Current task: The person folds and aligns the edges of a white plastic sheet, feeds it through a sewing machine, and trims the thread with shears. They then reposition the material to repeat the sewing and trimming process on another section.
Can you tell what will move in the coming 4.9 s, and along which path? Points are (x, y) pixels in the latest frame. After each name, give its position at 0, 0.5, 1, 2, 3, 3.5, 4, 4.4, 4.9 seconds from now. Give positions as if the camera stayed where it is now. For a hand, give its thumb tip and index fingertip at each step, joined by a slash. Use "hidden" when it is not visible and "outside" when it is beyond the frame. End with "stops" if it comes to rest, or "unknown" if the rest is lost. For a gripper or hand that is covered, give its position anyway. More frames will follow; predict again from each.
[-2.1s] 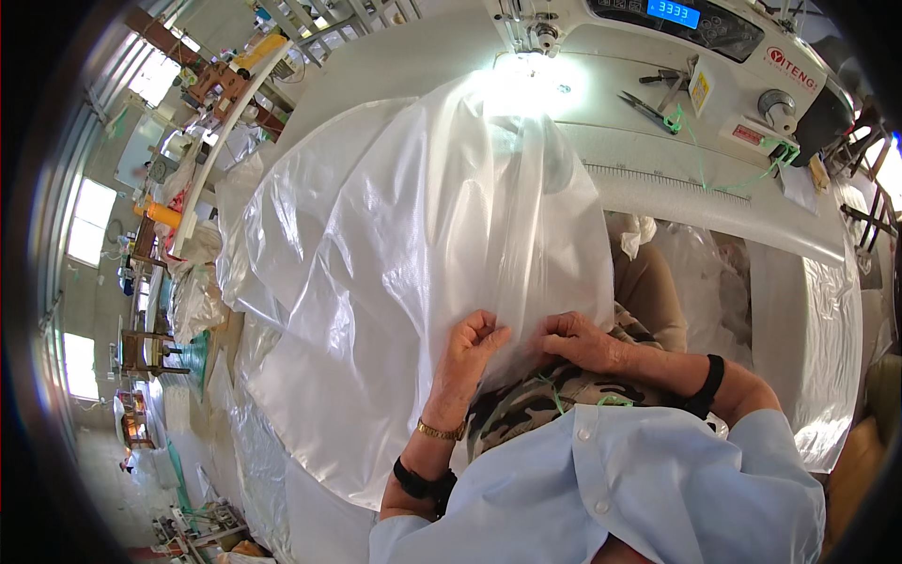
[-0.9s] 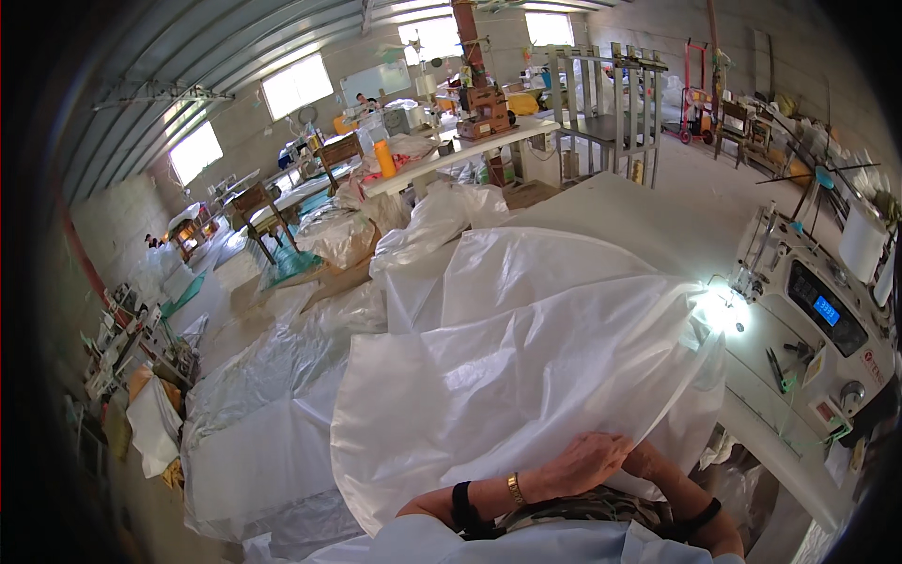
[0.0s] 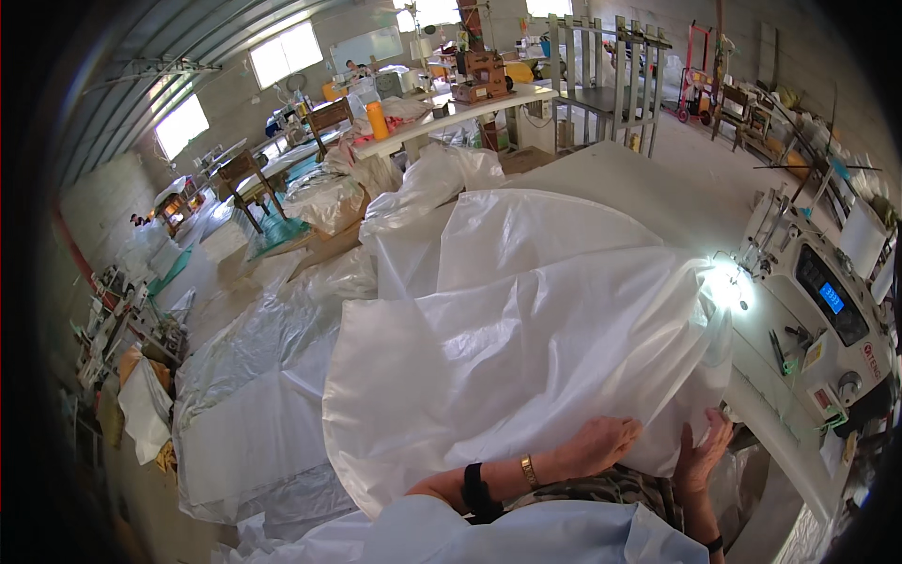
white plastic sheet: (521, 331) (537, 334) (573, 342) (629, 316) (573, 321) (570, 332) (555, 333) (556, 331) (573, 324)
left hand: (631, 440)/(628, 436) (631, 437)/(623, 438) (635, 441)/(630, 441) (606, 392)/(600, 394) (595, 435)/(601, 429) (597, 426)/(618, 405) (620, 421)/(622, 397) (621, 410)/(621, 403) (617, 410)/(631, 393)
right hand: (686, 429)/(699, 414) (662, 464)/(661, 461) (623, 468)/(639, 468) (655, 414)/(660, 406) (678, 361)/(681, 351) (675, 354)/(679, 349) (635, 402)/(642, 387) (635, 402)/(644, 392) (636, 394)/(648, 388)

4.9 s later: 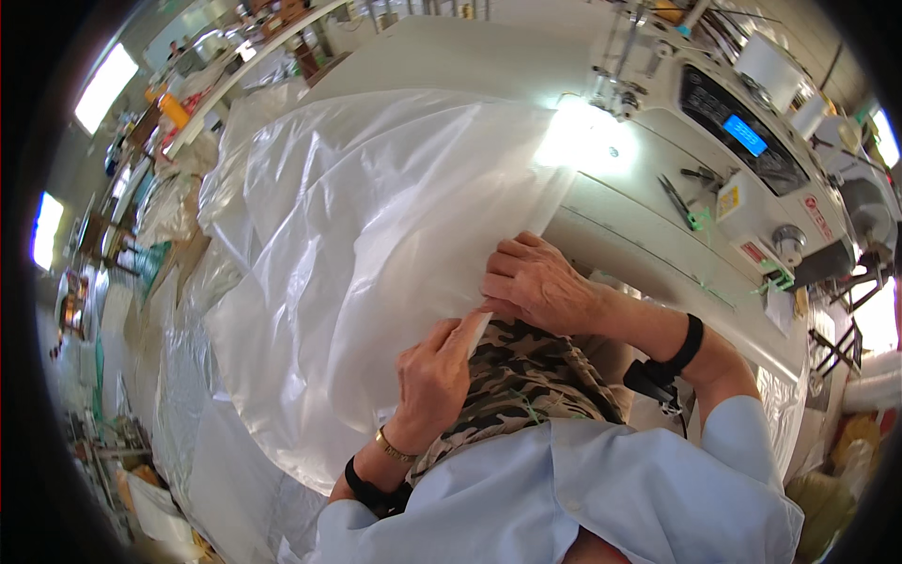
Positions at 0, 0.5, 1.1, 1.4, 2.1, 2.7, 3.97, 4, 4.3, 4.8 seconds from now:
white plastic sheet: (369, 254) (374, 232) (380, 214) (386, 209) (396, 215) (415, 205) (433, 194) (428, 197) (402, 201) (392, 186)
left hand: (467, 338)/(475, 313) (476, 327)/(481, 306) (446, 302)/(451, 291) (440, 307)/(445, 295) (480, 341)/(497, 330) (507, 305)/(503, 305) (515, 318)/(523, 273) (495, 348)/(503, 307) (346, 361)/(331, 352) (331, 238)/(324, 220)
right hand: (489, 307)/(501, 294) (495, 295)/(512, 280) (540, 204)/(558, 197) (552, 185)/(566, 171) (571, 170)/(589, 152) (567, 175)/(585, 157) (583, 168)/(586, 151) (583, 168)/(586, 152) (581, 171)/(589, 154) (543, 275)/(551, 258)

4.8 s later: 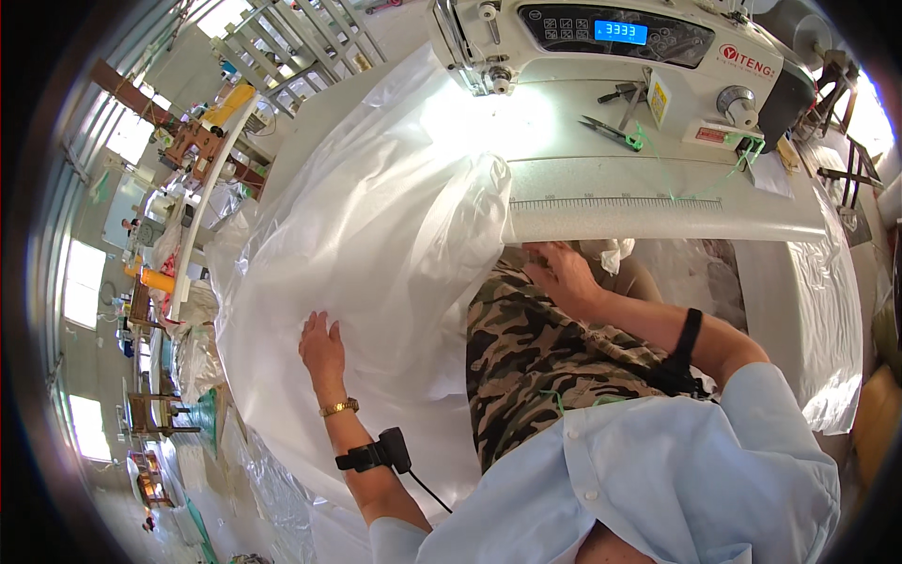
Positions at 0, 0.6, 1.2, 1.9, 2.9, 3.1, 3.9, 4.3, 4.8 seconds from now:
white plastic sheet: (359, 261) (385, 254) (397, 292) (411, 291) (396, 280) (395, 286) (394, 266) stops
black thread shears with green string: (610, 133) (610, 133) (610, 133) (610, 133) (605, 128) (607, 128) (534, 152) (508, 166) (521, 149)
left hand: (337, 326)/(324, 314) (330, 332)/(316, 324) (454, 374)/(433, 368) (491, 433)/(487, 422) (511, 272)/(483, 259) (504, 260)/(493, 261) (486, 217)/(481, 218) (487, 213)/(488, 206) (490, 222)/(484, 221)
right hand: (524, 269)/(525, 249) (545, 379)/(554, 369) (598, 307)/(613, 304) (547, 388)/(548, 380) (616, 148)/(608, 130) (612, 126)/(595, 109) (531, 162)/(526, 144) (522, 177)/(519, 159) (539, 153)/(538, 137)

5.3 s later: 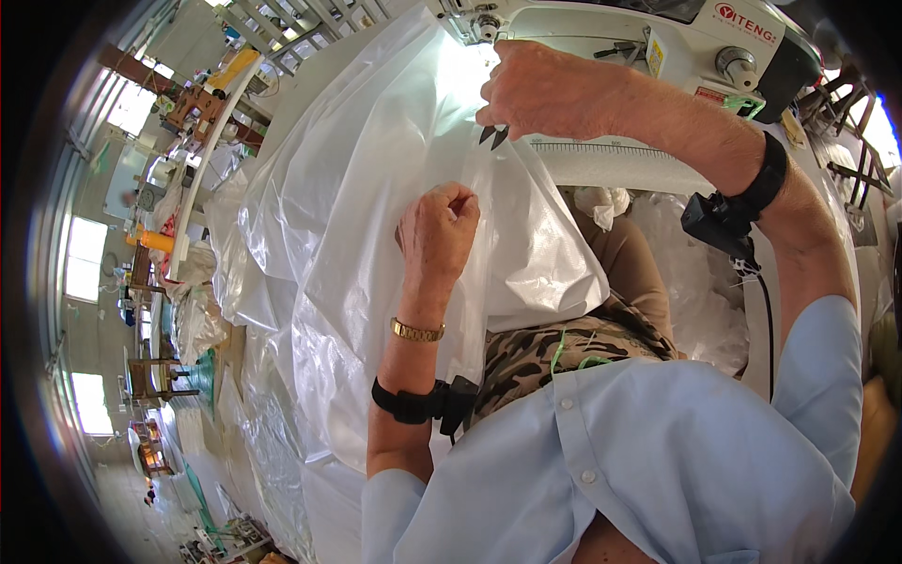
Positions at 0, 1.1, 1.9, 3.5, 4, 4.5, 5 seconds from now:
white plastic sheet: (374, 226) (381, 228) (381, 230) (377, 244) (382, 247) (379, 259) (378, 263)
black thread shears with green string: (499, 128) (498, 153) (485, 205) (465, 240) (476, 249) (464, 275) (468, 297)
left hand: (470, 202)/(466, 203) (478, 258)/(471, 256) (472, 245)/(469, 262) (466, 300)/(459, 294) (465, 324)/(445, 303) (466, 334)/(457, 335) (463, 331)/(451, 320)
right hand: (526, 124)/(517, 110) (516, 160)/(523, 137) (509, 191)/(519, 186) (486, 218)/(502, 214) (491, 243)/(510, 229) (477, 260)/(501, 253) (483, 278)/(490, 270)

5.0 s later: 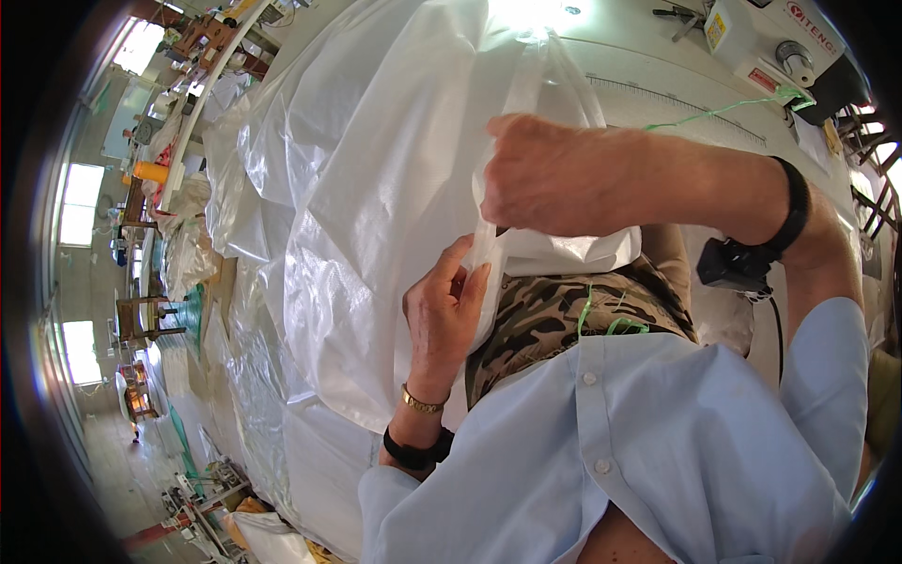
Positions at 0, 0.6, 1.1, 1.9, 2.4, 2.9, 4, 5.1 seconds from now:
white plastic sheet: (395, 183) (405, 184) (398, 176) (403, 160) (412, 140) (406, 141) (406, 164) (376, 206)
black thread shears with green string: (503, 227) (633, 63) (637, 72) stops
left hand: (483, 270)/(469, 256) (495, 250)/(491, 239) (477, 236)/(471, 266) (490, 243)/(495, 249) (490, 246)/(486, 260) (507, 249)/(504, 260) (501, 251)/(507, 251) (498, 282)/(498, 272)
right hand: (521, 209)/(530, 200) (621, 67)/(628, 46) (553, 166)/(556, 159) (527, 158)/(529, 161) (522, 149)/(532, 179) (522, 168)/(524, 180) (627, 154)/(641, 128) (513, 336)/(536, 325)

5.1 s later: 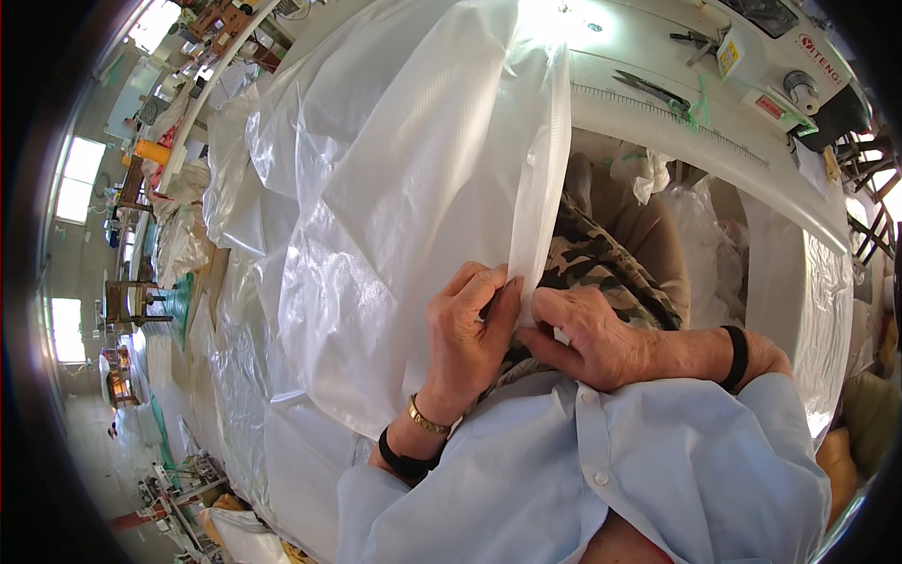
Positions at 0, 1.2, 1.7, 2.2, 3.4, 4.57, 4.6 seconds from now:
white plastic sheet: (395, 197) (388, 199) (385, 190) (398, 173) (400, 199) (382, 209) (384, 205)
left hand: (512, 284)/(513, 274) (497, 284)/(491, 265) (504, 276)/(508, 269) (473, 266)/(470, 276) (496, 284)/(500, 277) (490, 269)/(491, 260) (485, 269)/(489, 257)
right hand: (525, 338)/(549, 328) (516, 346)/(531, 335) (517, 347)/(521, 325) (510, 316)/(507, 303) (520, 239)/(510, 231) (513, 241)/(519, 222) (512, 241)/(520, 221)

